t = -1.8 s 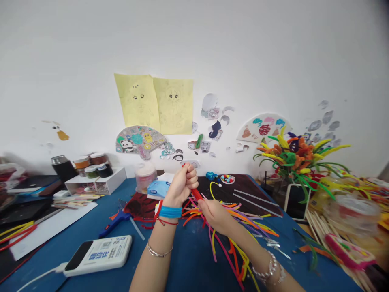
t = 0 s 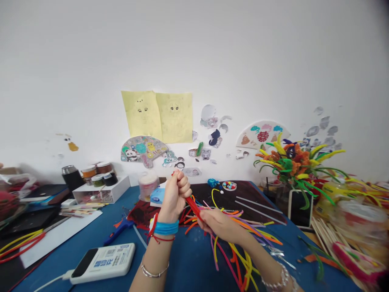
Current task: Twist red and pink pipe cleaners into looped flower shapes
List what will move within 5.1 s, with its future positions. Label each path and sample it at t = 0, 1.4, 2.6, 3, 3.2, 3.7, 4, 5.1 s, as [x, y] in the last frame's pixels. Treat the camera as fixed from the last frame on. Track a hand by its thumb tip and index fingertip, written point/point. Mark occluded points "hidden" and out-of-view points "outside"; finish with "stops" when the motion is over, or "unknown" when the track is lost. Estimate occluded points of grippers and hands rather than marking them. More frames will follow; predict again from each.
bunch of folded red pipe cleaners: [193, 205] [195, 202] [193, 202] [192, 202] [191, 203] [194, 203] [197, 206] [198, 212]
left hand: [179, 169]/[178, 180] [188, 174]/[190, 186] [182, 174]/[188, 182] [183, 175]/[188, 185] [182, 174]/[186, 186] [188, 177]/[189, 186] [191, 180]/[192, 189] [192, 180]/[188, 187]
right hand: [202, 212]/[205, 228] [205, 208]/[205, 216] [199, 215]/[194, 206] [200, 214]/[195, 209] [197, 219]/[196, 218] [200, 214]/[196, 210] [203, 219]/[201, 216] [207, 231]/[206, 234]

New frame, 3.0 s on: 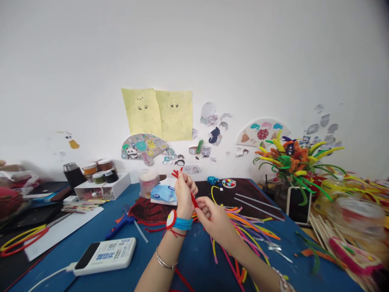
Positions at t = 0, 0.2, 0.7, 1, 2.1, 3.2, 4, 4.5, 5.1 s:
bunch of folded red pipe cleaners: [191, 197] [190, 198] [193, 198] [196, 201] [198, 207] [206, 208] [191, 189] [181, 184] [197, 187]
short bent red pipe cleaner: [184, 281] [184, 281] [184, 281] [184, 281] [184, 281] [184, 281] [194, 288] [211, 201] [234, 176]
left hand: [182, 170]/[187, 181] [181, 170]/[185, 181] [187, 173]/[189, 182] [190, 177]/[191, 185] [192, 176]/[187, 183] [211, 215]/[213, 209] [192, 175]/[198, 182] [184, 172]/[189, 179] [195, 175]/[205, 184]
right hand: [199, 209]/[194, 204] [196, 214]/[195, 212] [199, 208]/[196, 204] [201, 213]/[200, 211] [205, 224]/[205, 228] [215, 210]/[210, 209] outside/[210, 290] [219, 206]/[219, 210] [236, 182]/[233, 186]

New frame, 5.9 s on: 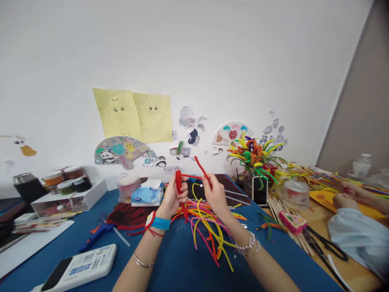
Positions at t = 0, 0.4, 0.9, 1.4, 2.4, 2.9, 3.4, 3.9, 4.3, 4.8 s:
bunch of folded red pipe cleaners: [179, 185] [190, 198] [194, 202] [183, 206] [187, 202] [187, 200] [188, 197] [188, 195] hidden hidden
short bent red pipe cleaner: [204, 174] [199, 177] [208, 176] [201, 173] [198, 197] [199, 189] [198, 187] [200, 190] [199, 185] [200, 185]
left hand: [178, 174]/[186, 180] [194, 182]/[199, 191] [206, 191]/[209, 191] [194, 187]/[193, 194] [197, 200]/[198, 204] [196, 195]/[198, 194] [197, 189]/[198, 194] [198, 197]/[198, 189] [194, 191]/[195, 187] [194, 190]/[197, 190]
right hand: [205, 178]/[204, 182] [203, 180]/[196, 179] [209, 175]/[205, 174] [205, 187]/[196, 178] [204, 196]/[200, 199] [202, 187]/[203, 193] [201, 186]/[200, 190] [202, 191]/[198, 191] stops

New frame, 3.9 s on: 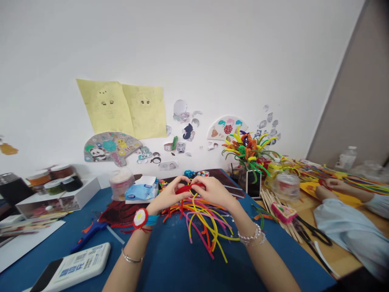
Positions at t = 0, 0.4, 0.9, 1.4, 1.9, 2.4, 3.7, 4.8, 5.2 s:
bunch of folded red pipe cleaners: [181, 191] hidden hidden hidden [171, 219] stops
short bent red pipe cleaner: [191, 187] [190, 181] [191, 181] [196, 182] [205, 182] [185, 187] [179, 181] [184, 191] [187, 191]
left hand: [191, 193]/[192, 184] [188, 187]/[189, 183] [188, 186]/[191, 185] [192, 198]/[192, 200] [189, 193]/[190, 194] [186, 180]/[184, 187] [175, 174]/[178, 174] [188, 189]/[187, 198] [186, 181]/[189, 196]
right hand: [195, 186]/[192, 187] [194, 182]/[193, 185] [193, 185]/[193, 186] [198, 174]/[197, 175] [204, 171]/[203, 174] [187, 183]/[186, 183] [187, 186]/[183, 191] [186, 192]/[188, 192] [188, 188]/[188, 191]

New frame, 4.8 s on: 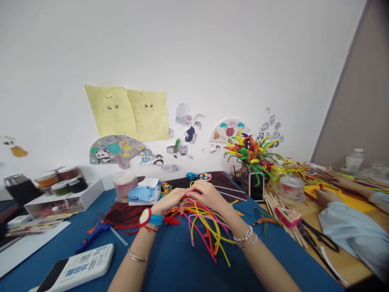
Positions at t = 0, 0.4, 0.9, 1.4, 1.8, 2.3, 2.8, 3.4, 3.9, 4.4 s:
short bent red pipe cleaner: [187, 193] [189, 193] [189, 189] [191, 186] [191, 184] [189, 183] [187, 183] [184, 179] [167, 171] [177, 198]
left hand: [191, 191]/[189, 200] [189, 183]/[191, 198] [189, 182]/[192, 196] [189, 183]/[192, 184] [190, 182]/[192, 187] [183, 180]/[184, 191] [182, 179]/[181, 190] [184, 178]/[185, 178] [170, 174]/[174, 177] [184, 203]/[178, 205]
right hand: [189, 194]/[191, 194] [190, 190]/[190, 193] [192, 185]/[191, 189] [195, 184]/[192, 184] [196, 182]/[194, 181] [197, 180]/[195, 179] [196, 181]/[193, 180] [194, 184]/[195, 180] [191, 187]/[189, 186] [191, 203]/[187, 201]

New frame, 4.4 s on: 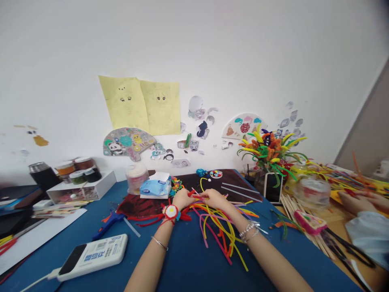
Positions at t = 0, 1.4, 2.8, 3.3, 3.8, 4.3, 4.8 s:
short bent red pipe cleaner: [189, 194] [181, 176] [208, 173] [199, 176] [208, 180] [214, 178] [208, 178]
long red pipe cleaner: [201, 197] [202, 172] [238, 182] [256, 214] [255, 218] [241, 222] [241, 225]
left hand: [197, 200]/[191, 201] [185, 175]/[185, 170] [211, 179]/[212, 168] [206, 175]/[204, 176] [217, 185]/[215, 183] [216, 186]/[213, 181] [214, 183]/[213, 185]
right hand: [204, 200]/[199, 198] [213, 177]/[209, 164] [240, 182]/[230, 178] [239, 184]/[228, 175] [235, 181]/[226, 176] [216, 190]/[213, 178] [218, 187]/[212, 179]

